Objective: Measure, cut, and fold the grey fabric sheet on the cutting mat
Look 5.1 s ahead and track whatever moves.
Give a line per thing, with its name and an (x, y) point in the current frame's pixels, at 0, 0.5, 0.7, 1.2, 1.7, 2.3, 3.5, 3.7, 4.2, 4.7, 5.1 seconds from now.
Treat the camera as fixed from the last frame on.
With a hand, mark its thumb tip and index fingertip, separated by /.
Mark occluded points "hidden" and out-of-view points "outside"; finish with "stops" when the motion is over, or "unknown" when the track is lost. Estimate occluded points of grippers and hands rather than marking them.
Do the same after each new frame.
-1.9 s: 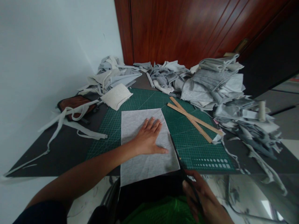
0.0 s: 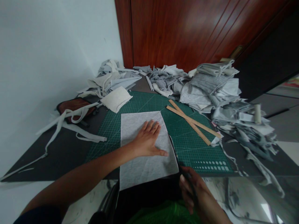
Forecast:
grey fabric sheet: (145, 147) (145, 147) (145, 147) (145, 147) (145, 148) (148, 156) stops
black scissors: (180, 166) (178, 159) (177, 158) (177, 158) (177, 158) (183, 172) (181, 168) stops
left hand: (168, 156)/(161, 126) (162, 146)/(157, 121) unknown
right hand: (181, 174)/(178, 172) (179, 166)/(177, 164) (178, 163)/(176, 163) (178, 164)/(176, 164) (178, 166)/(176, 163) (189, 183)/(183, 179) (182, 177)/(179, 174) stops

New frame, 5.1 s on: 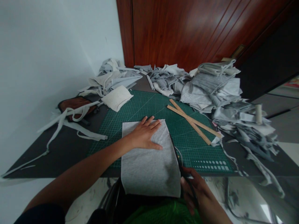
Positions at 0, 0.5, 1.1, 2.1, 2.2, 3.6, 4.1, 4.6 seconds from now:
black scissors: (181, 167) (179, 160) (178, 160) (178, 157) (177, 155) (177, 157) hidden hidden
right hand: (183, 176)/(179, 172) (180, 168)/(179, 167) (179, 168)/(177, 167) (183, 163)/(180, 163) (180, 162)/(178, 162) (179, 161)/(177, 161) unknown

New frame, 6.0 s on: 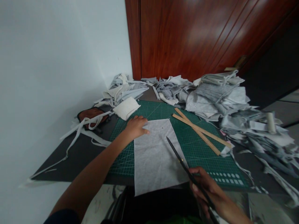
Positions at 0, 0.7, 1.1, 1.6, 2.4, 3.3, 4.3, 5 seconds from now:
grey fabric sheet: (156, 152) (154, 144) (155, 143) (156, 144) (168, 144) (172, 147) (178, 159) (177, 142)
black scissors: (186, 169) (196, 161) (223, 130) (224, 131) stops
wooden ruler: (200, 130) (200, 130) (200, 130) (200, 130) (200, 129) (190, 144) (182, 171) (179, 161)
left hand: (147, 132)/(147, 124) (166, 145)/(158, 126) (166, 150)/(163, 128) (166, 154)/(168, 135) (177, 188)/(187, 171) (156, 168)/(165, 162) (150, 158)/(157, 147) (152, 155)/(156, 149)
right hand: (192, 183)/(188, 174) (199, 171)/(198, 163) (225, 140)/(223, 136) unknown

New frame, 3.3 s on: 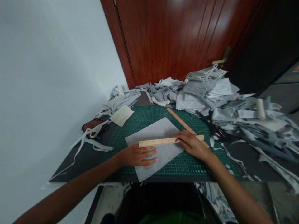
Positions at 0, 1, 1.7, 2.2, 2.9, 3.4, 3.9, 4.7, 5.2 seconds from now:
grey fabric sheet: (155, 145) (161, 153) (155, 141) stops
wooden ruler: (171, 141) (168, 167) (165, 158) (160, 154) (160, 155) (161, 159) (161, 159) (157, 156) (157, 156)
left hand: (148, 166)/(156, 160) (143, 158)/(149, 147) (145, 155)/(149, 149) (148, 156)/(146, 148) (161, 165)/(159, 154) (161, 163)/(160, 158) (161, 163)/(162, 158) (154, 158)/(157, 155) (155, 159)/(157, 157)
right hand: (178, 140)/(173, 139) (182, 171)/(176, 170) (181, 159)/(172, 154) (176, 155)/(169, 151) (182, 157)/(175, 154) (187, 160)/(179, 160) (192, 159)/(183, 158) (187, 157)/(177, 156) (189, 157)/(178, 155)

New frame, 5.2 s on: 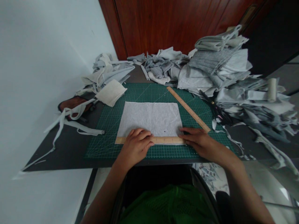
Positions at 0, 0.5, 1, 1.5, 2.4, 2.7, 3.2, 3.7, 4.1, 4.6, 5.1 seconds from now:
left hand: (152, 142)/(154, 140) (152, 145)/(151, 144) (153, 146)/(151, 144) (154, 146)/(151, 144) (154, 146)/(151, 145) (154, 146)/(152, 145) (155, 147)/(152, 146) (150, 143)/(152, 145) (149, 141)/(152, 144) (150, 142)/(152, 144) (146, 138)/(151, 142)
right hand: (188, 140)/(177, 138) (185, 141)/(177, 139) (184, 143)/(178, 141) (183, 144)/(178, 141) (184, 145)/(177, 141) (183, 144)/(177, 141) (183, 144)/(177, 141) (193, 140)/(179, 139) (188, 139)/(179, 139) stops

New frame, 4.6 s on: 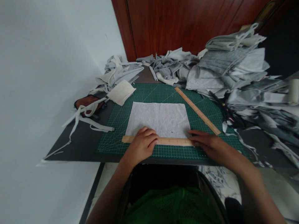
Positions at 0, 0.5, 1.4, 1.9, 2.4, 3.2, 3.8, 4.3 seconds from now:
wooden ruler: (197, 110) (197, 110) (197, 110) (197, 110) (197, 110) (197, 110) (193, 109) (155, 109)
left hand: (157, 140)/(160, 142) (154, 137)/(158, 141) (160, 141)/(158, 141) (161, 141)/(157, 141) (161, 141)/(158, 143) (159, 140)/(159, 139) (159, 140)/(163, 129) (157, 141)/(162, 129)

